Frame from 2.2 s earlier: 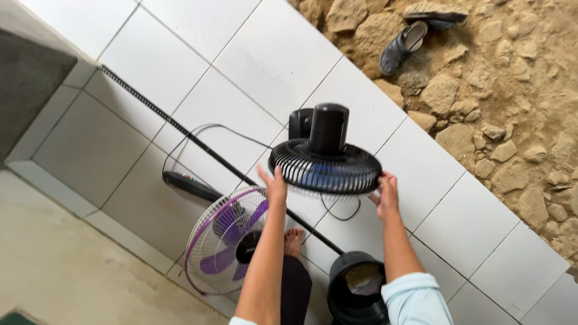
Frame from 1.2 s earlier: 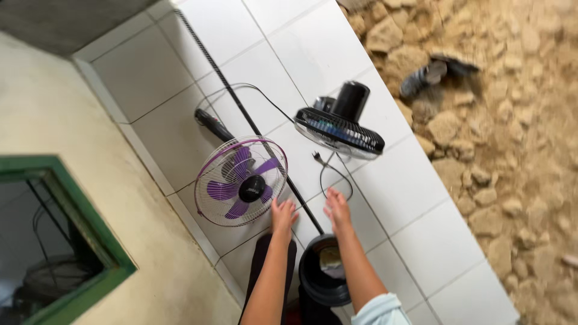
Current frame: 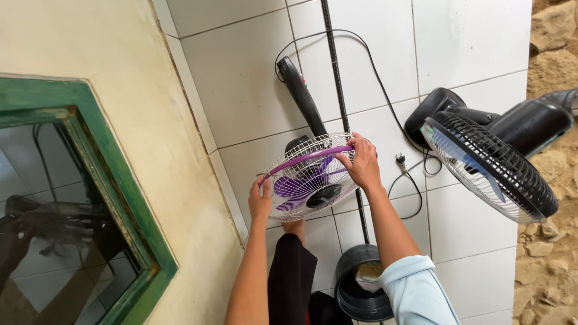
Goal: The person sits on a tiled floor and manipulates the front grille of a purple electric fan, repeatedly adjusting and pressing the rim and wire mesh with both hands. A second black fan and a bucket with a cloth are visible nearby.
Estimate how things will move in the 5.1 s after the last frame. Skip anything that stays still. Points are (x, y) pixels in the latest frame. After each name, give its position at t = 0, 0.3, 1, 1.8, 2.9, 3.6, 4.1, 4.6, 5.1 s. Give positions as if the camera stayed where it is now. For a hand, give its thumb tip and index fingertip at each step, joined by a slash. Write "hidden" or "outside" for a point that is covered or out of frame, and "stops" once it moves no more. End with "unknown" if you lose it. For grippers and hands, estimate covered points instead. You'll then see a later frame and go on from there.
purple fan with white wire grille: (310, 176) (311, 183) (306, 208) (305, 241) (304, 267) (305, 271) stops
small wire tie: (260, 174) (267, 176) (266, 171) hidden hidden hidden (296, 213) (295, 215) (294, 217)
left hand: (268, 181)/(262, 178) (274, 182)/(267, 179) (270, 176)/(264, 170) (274, 200)/(273, 195) (291, 198)/(293, 193) (292, 210)/(292, 207) stops
right hand: (336, 157)/(353, 138) (342, 160)/(355, 149) (331, 175)/(342, 158) (327, 195)/(332, 179) (292, 211)/(291, 208) (295, 210)/(301, 210) (300, 217)/(301, 217) (295, 214)/(302, 214) (295, 226)/(297, 227)

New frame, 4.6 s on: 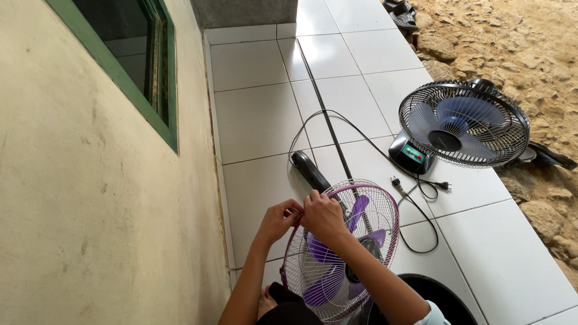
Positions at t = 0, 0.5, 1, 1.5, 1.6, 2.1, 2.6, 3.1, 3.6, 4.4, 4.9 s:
purple fan with white wire grille: (340, 250) (340, 244) (341, 244) (341, 242) (341, 242) (343, 239) (340, 236) (339, 226) stops
small wire tie: (304, 209) (304, 207) hidden hidden hidden (305, 204) (309, 197) (305, 192) stops
left hand: (300, 213)/(302, 211) (303, 209)/(304, 206) (303, 209)/(303, 209) (306, 209)/(306, 206) (306, 209)/(305, 207) (305, 205)/(307, 202) (309, 201)/(306, 202) (305, 194)/(302, 198) (304, 193)/(305, 195) (308, 203)/(304, 199) (309, 203)/(304, 199)
right hand: (303, 213)/(311, 209) (307, 212)/(310, 207) (302, 212)/(311, 207) (311, 209)/(314, 204) (314, 209)/(316, 203) (309, 205)/(314, 202) (312, 200)/(316, 198) (310, 198)/(313, 196) (308, 201)/(304, 195) (313, 195)/(315, 192) (313, 200)/(309, 192)

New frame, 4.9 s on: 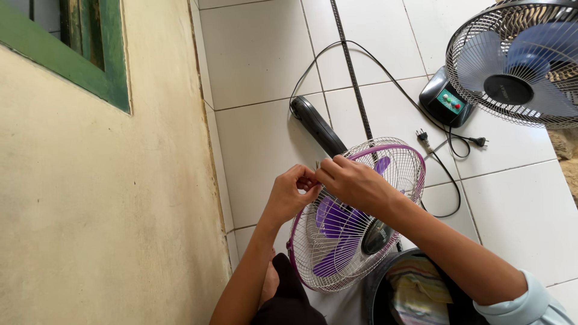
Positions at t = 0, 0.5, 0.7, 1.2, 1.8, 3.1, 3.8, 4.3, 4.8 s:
small wire tie: (318, 168) (316, 172) (318, 181) (312, 175) (313, 185) (315, 183) (313, 175) (314, 186) (312, 189)
right hand: (327, 184)/(324, 174) (328, 174)/(334, 168) (333, 169)/(335, 163) (324, 182)/(321, 175) (320, 182)/(317, 178) (320, 168)/(326, 166) (319, 182)/(323, 180) stops

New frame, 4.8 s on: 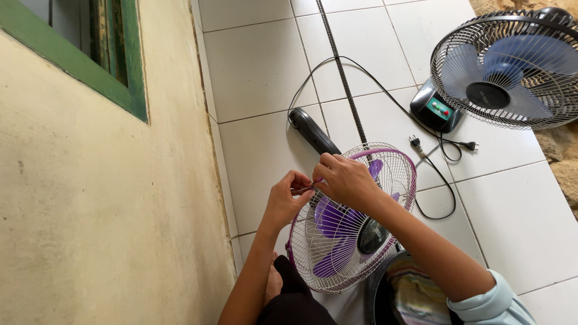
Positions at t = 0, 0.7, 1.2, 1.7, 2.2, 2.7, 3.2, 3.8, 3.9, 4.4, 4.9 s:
small wire tie: (309, 188) (314, 183) (309, 188) (313, 181) (317, 181) (311, 174) (316, 173) (311, 173) (310, 178) stops
left hand: (313, 191)/(308, 183) (313, 196)/(307, 184) (313, 195)/(307, 184) (313, 196)/(307, 182) (315, 193)/(311, 179) (308, 186)/(309, 183) (312, 184)/(311, 180) (308, 178)/(305, 178) stops
right hand: (314, 184)/(321, 178) (325, 169)/(323, 163) (315, 181)/(319, 178) (322, 162)/(319, 160) (320, 171)/(323, 167) (314, 187)/(320, 182) (320, 180)/(327, 181) (318, 179)/(325, 178) (316, 182)/(322, 179) (316, 178)/(322, 179) (312, 189)/(316, 179)

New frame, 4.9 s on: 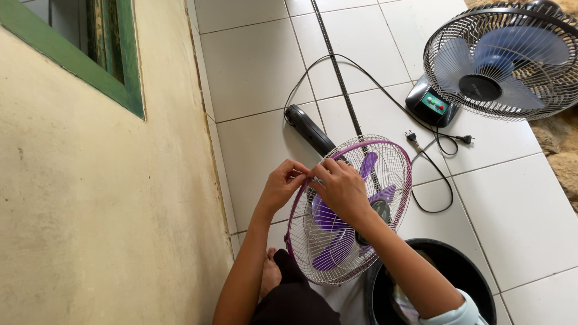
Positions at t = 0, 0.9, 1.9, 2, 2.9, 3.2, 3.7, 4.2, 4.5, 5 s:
purple fan with white wire grille: (349, 209) (338, 208) (338, 208) (333, 205) (381, 214) (381, 204) (382, 192) (381, 185) (388, 182) (391, 186)
black bucket with cloth: (431, 287) (431, 287) (431, 287) (431, 287) (431, 287) (431, 287) (431, 287) (449, 270) (466, 264) (477, 257)
small wire tie: (308, 176) (271, 173) (252, 202) stops
left hand: (304, 176)/(307, 172) (260, 177)/(263, 176) (263, 201)/(265, 198) (278, 215)/(279, 209) (315, 199)/(303, 193) (325, 182)/(310, 177) (329, 194)/(295, 183) (316, 184)/(285, 172) stops
right hand: (310, 185)/(314, 175) (288, 180)/(282, 168) (259, 197)/(258, 196) (282, 204)/(274, 203) (343, 200)/(343, 181) (351, 217)/(361, 192) (362, 258)/(367, 224) (381, 264)/(392, 230) (396, 259)/(409, 229) (407, 250)/(419, 221)

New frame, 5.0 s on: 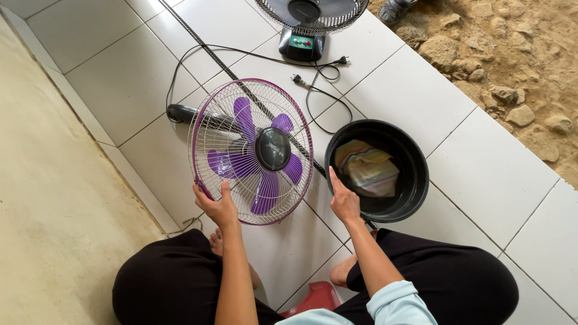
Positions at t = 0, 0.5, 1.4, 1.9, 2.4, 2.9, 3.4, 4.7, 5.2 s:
purple fan with white wire grille: (251, 151) (249, 152) (249, 153) (255, 151) (259, 146) (261, 155) (258, 161) (254, 158) (252, 160)
left hand: (225, 181)/(193, 185) (219, 182)/(188, 181) (247, 202)/(222, 220) (245, 193)/(226, 199) (256, 179)/(236, 192) (254, 184)/(230, 186) (256, 187)/(229, 184) stops
right hand: (339, 195)/(332, 166) (344, 187)/(337, 158) (302, 188)/(300, 191) (306, 191)/(305, 199) (276, 218)/(276, 210) (266, 215)/(266, 211) (269, 203)/(267, 199) (261, 207)/(259, 204) (270, 205)/(268, 200)

